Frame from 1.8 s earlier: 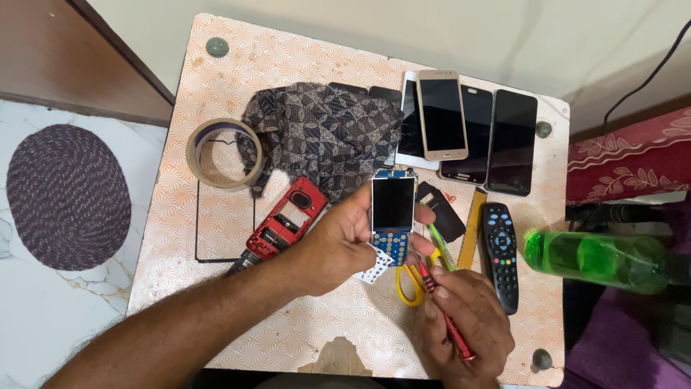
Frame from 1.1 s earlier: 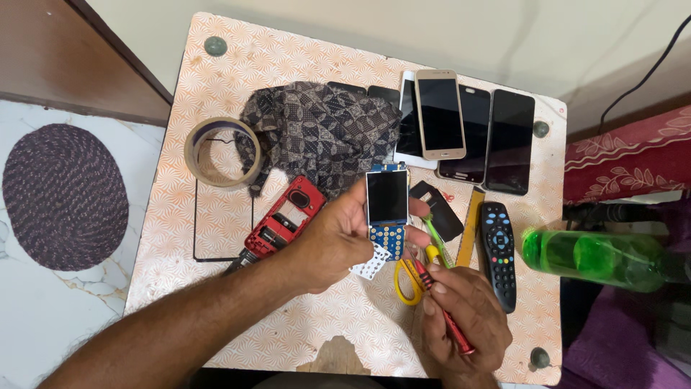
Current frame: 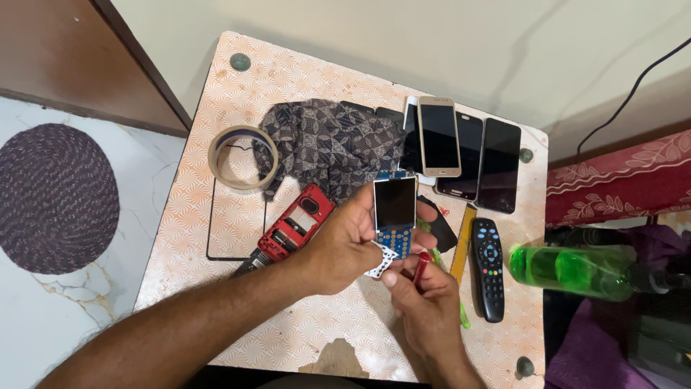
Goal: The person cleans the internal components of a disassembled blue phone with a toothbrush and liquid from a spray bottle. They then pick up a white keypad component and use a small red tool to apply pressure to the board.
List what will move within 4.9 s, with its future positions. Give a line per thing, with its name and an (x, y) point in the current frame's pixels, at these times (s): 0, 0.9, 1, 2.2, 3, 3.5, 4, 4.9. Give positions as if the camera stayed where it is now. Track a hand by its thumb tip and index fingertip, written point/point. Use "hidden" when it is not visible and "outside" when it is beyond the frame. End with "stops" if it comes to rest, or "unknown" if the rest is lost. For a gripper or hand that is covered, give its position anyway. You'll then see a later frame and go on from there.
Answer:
blue phone circuit board with screen: (395, 215) (387, 207) (391, 213) (405, 230) stops
white dotted keypad membrane: (379, 261) (373, 268) (385, 269) (394, 266) stops
small red screwdriver: (419, 271) (419, 279) (430, 281) (438, 270) (438, 271) (436, 272) (434, 283) (436, 282)
left hand: (402, 246)/(413, 192) (383, 224)/(404, 185) (382, 229)/(406, 188) (398, 252)/(427, 210) (396, 251)/(427, 212) (391, 259)/(426, 211) stops
right hand: (390, 276)/(384, 270) (388, 279)/(389, 277) (398, 279)/(399, 275) (410, 272)/(408, 276) stops

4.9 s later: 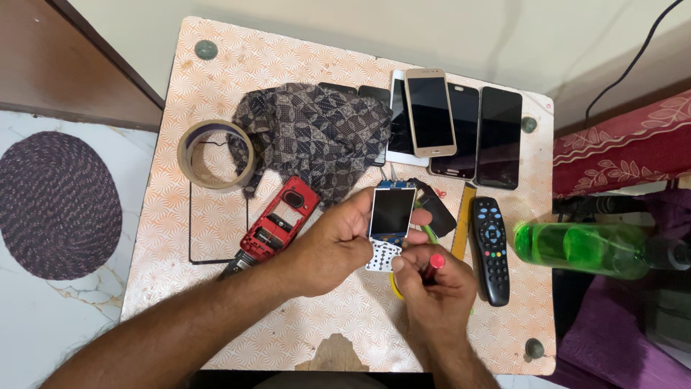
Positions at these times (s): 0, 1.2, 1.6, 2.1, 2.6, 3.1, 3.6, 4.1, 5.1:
left hand: (375, 248)/(411, 199) (379, 249)/(411, 203) (373, 239)/(406, 199) (373, 246)/(408, 197) (382, 242)/(413, 197) (382, 242)/(414, 201) (383, 243)/(413, 199) (391, 248)/(415, 203) (382, 249)/(410, 201)

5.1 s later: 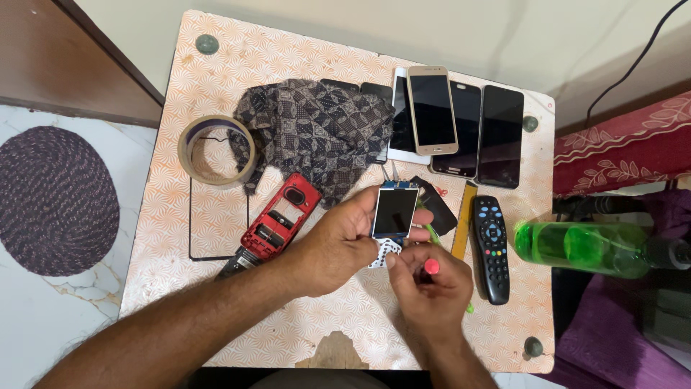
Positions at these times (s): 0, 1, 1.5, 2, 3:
small red screwdriver: (426, 271) (429, 267) (428, 262) (428, 260) (426, 257)

